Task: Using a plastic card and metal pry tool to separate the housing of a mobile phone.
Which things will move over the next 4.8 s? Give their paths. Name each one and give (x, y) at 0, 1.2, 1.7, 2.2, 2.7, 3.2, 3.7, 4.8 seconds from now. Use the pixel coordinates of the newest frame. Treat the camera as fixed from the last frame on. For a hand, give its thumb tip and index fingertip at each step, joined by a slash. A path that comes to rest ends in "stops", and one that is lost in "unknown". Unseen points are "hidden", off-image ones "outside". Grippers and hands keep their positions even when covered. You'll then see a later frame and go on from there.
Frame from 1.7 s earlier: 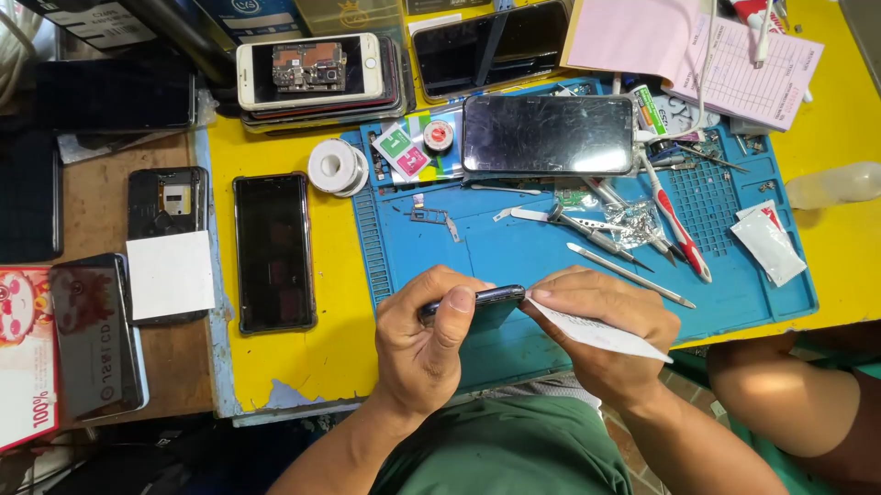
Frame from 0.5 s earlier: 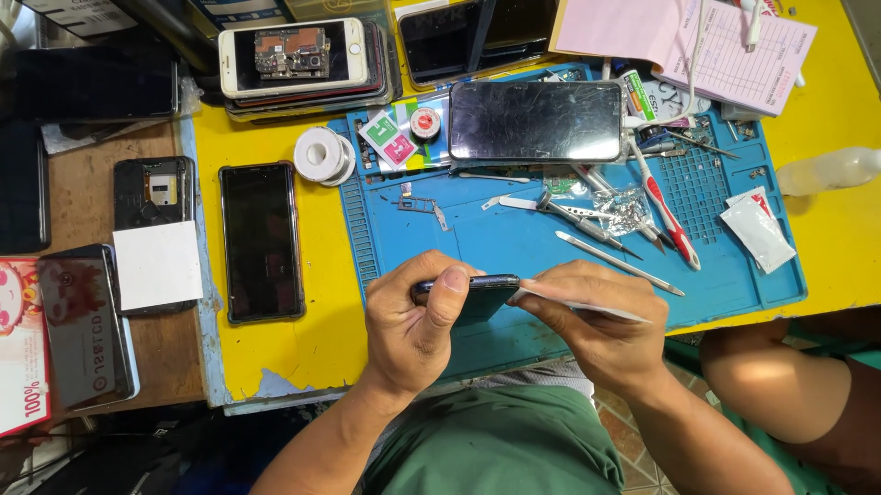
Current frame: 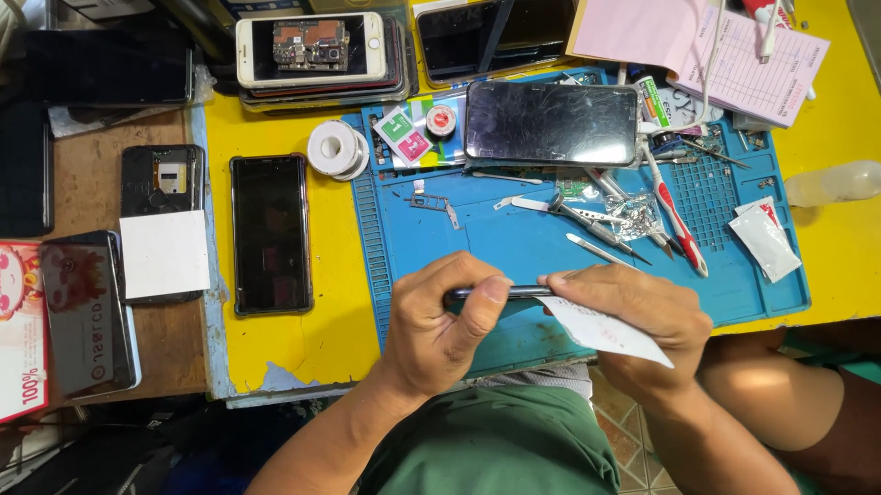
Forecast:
black smartphone: (507, 300) (508, 286) (512, 266) (464, 334) (443, 363) (445, 371) (455, 344) (460, 339)
white plastic card: (603, 330) (614, 305) (633, 271) (572, 336) (541, 361) (538, 378) (547, 374) (529, 377)
left hand: (498, 286)/(503, 298) (496, 264)/(507, 278) (515, 287)/(498, 238) (464, 333)/(488, 288) (444, 355)/(458, 296) (440, 363)/(472, 308) (412, 329)/(430, 334) (412, 321)/(432, 322)
right hand: (584, 329)/(562, 288) (585, 292)/(574, 287) (564, 278)/(564, 295) (534, 356)/(514, 346) (506, 374)/(507, 385) (503, 392)/(498, 398) (505, 376)/(503, 415) (492, 383)/(488, 408)

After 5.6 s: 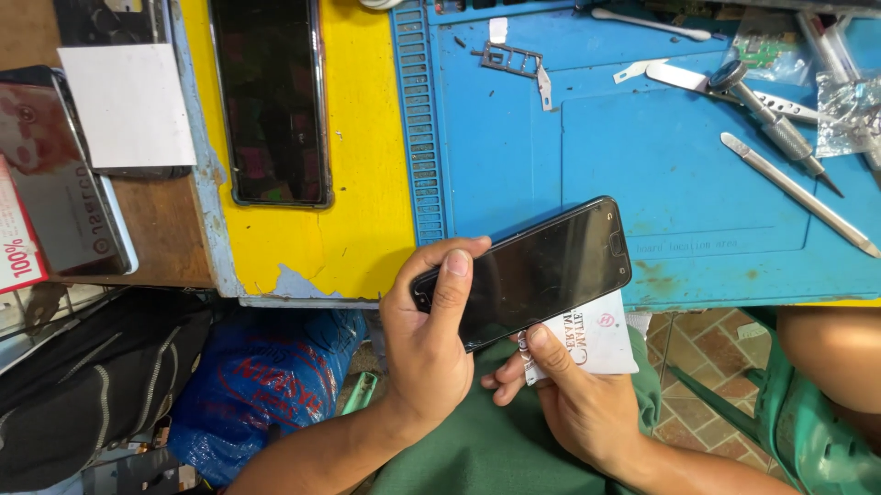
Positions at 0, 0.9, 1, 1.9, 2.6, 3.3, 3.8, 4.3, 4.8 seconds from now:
black smartphone: (523, 275) (522, 282) (524, 284) (527, 292) (512, 303) (539, 305) (500, 355) (495, 338) (499, 399)
white plastic card: (581, 338) (569, 356) (571, 358) (521, 373) (516, 381) (590, 370) (608, 366) (605, 357) (671, 432)
left hand: (456, 258)/(480, 252) (474, 238)/(503, 238) (478, 240)/(510, 241) (479, 248)/(505, 248) (411, 236)/(515, 263) (457, 339)/(490, 269) (411, 299)/(550, 283) (415, 300)/(511, 303) (371, 421)/(503, 360)
right hand: (536, 335)/(516, 340) (536, 350)/(522, 355) (538, 348)/(522, 345) (487, 363)/(481, 386) (485, 371)/(467, 381) (590, 340)/(587, 333) (584, 367)/(570, 342) (570, 357)/(559, 336) (625, 410)/(633, 386)

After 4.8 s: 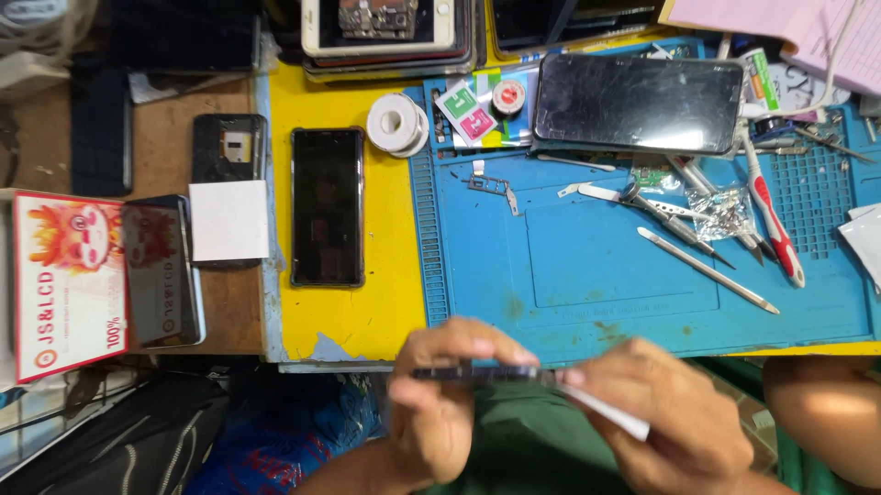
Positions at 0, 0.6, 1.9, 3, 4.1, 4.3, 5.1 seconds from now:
black smartphone: (482, 377) (489, 304) (495, 306) (505, 301) (542, 317) (542, 315) (557, 331)
white plastic card: (600, 407) (547, 371) (534, 368) (553, 358) (583, 408) (586, 407) (614, 423)
left hand: (403, 389)/(484, 355) (468, 331)/(478, 317) (476, 339)/(475, 321) (483, 326)/(487, 305) (546, 357)/(542, 326) (545, 356)/(542, 326) (600, 393)/(580, 338)
right hand: (572, 398)/(572, 376) (572, 370)/(537, 337) (549, 368)/(520, 339) (559, 352)/(539, 320) (583, 404)/(569, 370) (591, 404)/(568, 367) (624, 425)/(584, 376)

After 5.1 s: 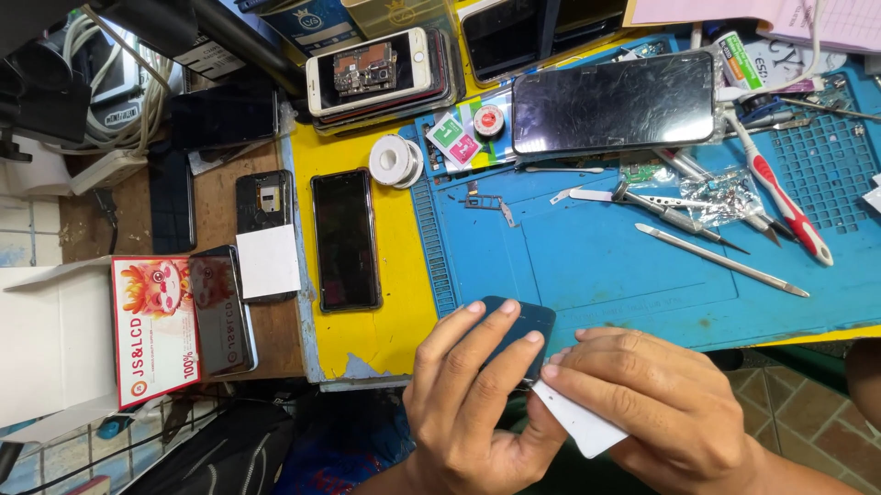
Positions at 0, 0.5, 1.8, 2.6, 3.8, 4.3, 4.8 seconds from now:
black smartphone: (509, 334) (559, 307) (496, 227) (496, 244) (506, 254) (506, 268) (503, 270)
white plastic card: (578, 418) (659, 331) (578, 180) (567, 214) (567, 222) (568, 219) (563, 226)
left hand: (545, 387)/(536, 340) (588, 326)/(511, 246) (453, 146)/(564, 183) (478, 178)/(563, 198) (494, 187)/(560, 228) (508, 187)/(555, 275) (512, 188)/(545, 286)
right hand: (585, 419)/(551, 376) (627, 322)/(632, 316) (564, 156)/(568, 156) (568, 209)/(552, 190) (563, 214)/(550, 200) (557, 217)/(540, 205) (551, 214)/(548, 212)

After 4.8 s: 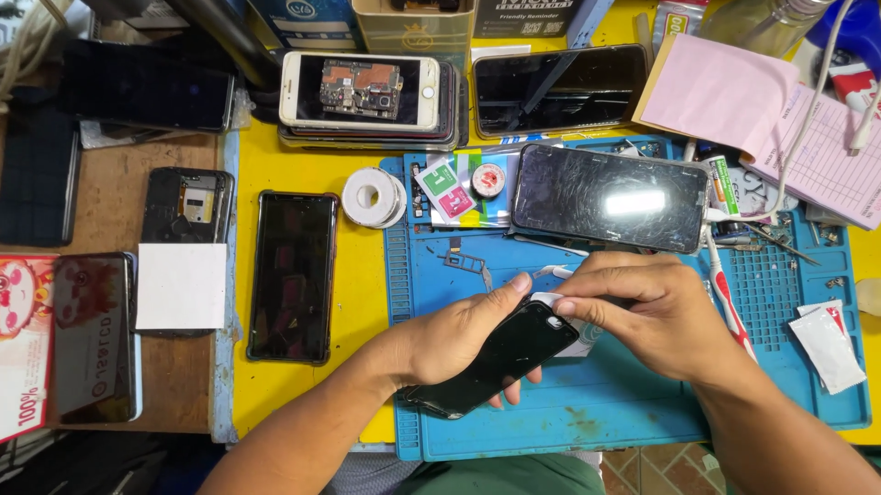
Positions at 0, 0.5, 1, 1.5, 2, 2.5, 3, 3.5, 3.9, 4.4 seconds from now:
black smartphone: (496, 359) (494, 363) (495, 373) (495, 370) (495, 375) (499, 377) (484, 386) (502, 453) (521, 466) (517, 472)
white plastic card: (570, 325) (580, 328) (569, 332) (574, 319) (573, 331) (561, 330) (572, 349) (572, 387) (591, 402) (581, 401)
translucent squeeze bottle: (869, 296) (869, 296) (869, 296) (869, 296) (869, 296) (869, 296) (869, 296) outside (695, 397) (624, 420)
left hand: (523, 271)/(536, 380) (533, 283)/(545, 370) (546, 290)/(556, 365) (543, 288)/(549, 373) (545, 298)/(548, 378) (546, 297)/(557, 369) (461, 376)/(489, 350) outside/(499, 459) outside/(517, 436) outside/(513, 439)
right hand: (560, 309)/(555, 304) (566, 314)/(557, 305) (571, 325)/(551, 315) (577, 297)/(576, 295) (586, 327)/(577, 314) (573, 327)/(564, 321) (619, 350)/(619, 330) outside (666, 422)/(696, 375) (626, 436)/(613, 403)

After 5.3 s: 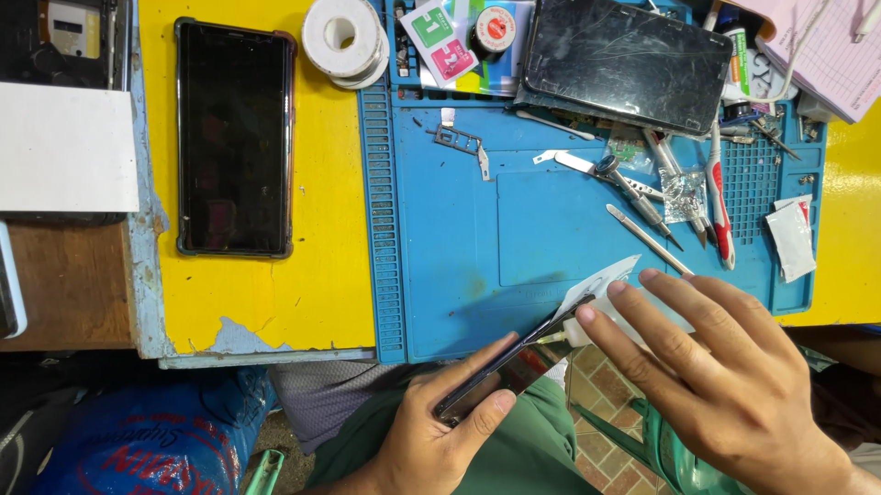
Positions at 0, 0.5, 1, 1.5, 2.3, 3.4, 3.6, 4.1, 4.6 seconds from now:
black smartphone: (512, 364) (494, 357) (495, 340) (496, 318) (475, 338) (487, 317) (488, 321) (488, 341) (495, 346)
white plastic card: (595, 286) (570, 281) (594, 292) (626, 306) (560, 340) (570, 330) (568, 336) (549, 360) (545, 364)
translucent squeeze bottle: (595, 325) (698, 301) outside outside hidden hidden hidden hidden hidden
left hand: (507, 393)/(512, 335) (487, 383)/(492, 334) unknown
right hand: (626, 352)/(586, 307) (647, 327)/(703, 274) outside (608, 333)/(623, 268) (580, 326)/(552, 311) (596, 315)/(566, 304) (596, 320)/(566, 308) (582, 343)/(541, 327) (569, 343)/(539, 328)

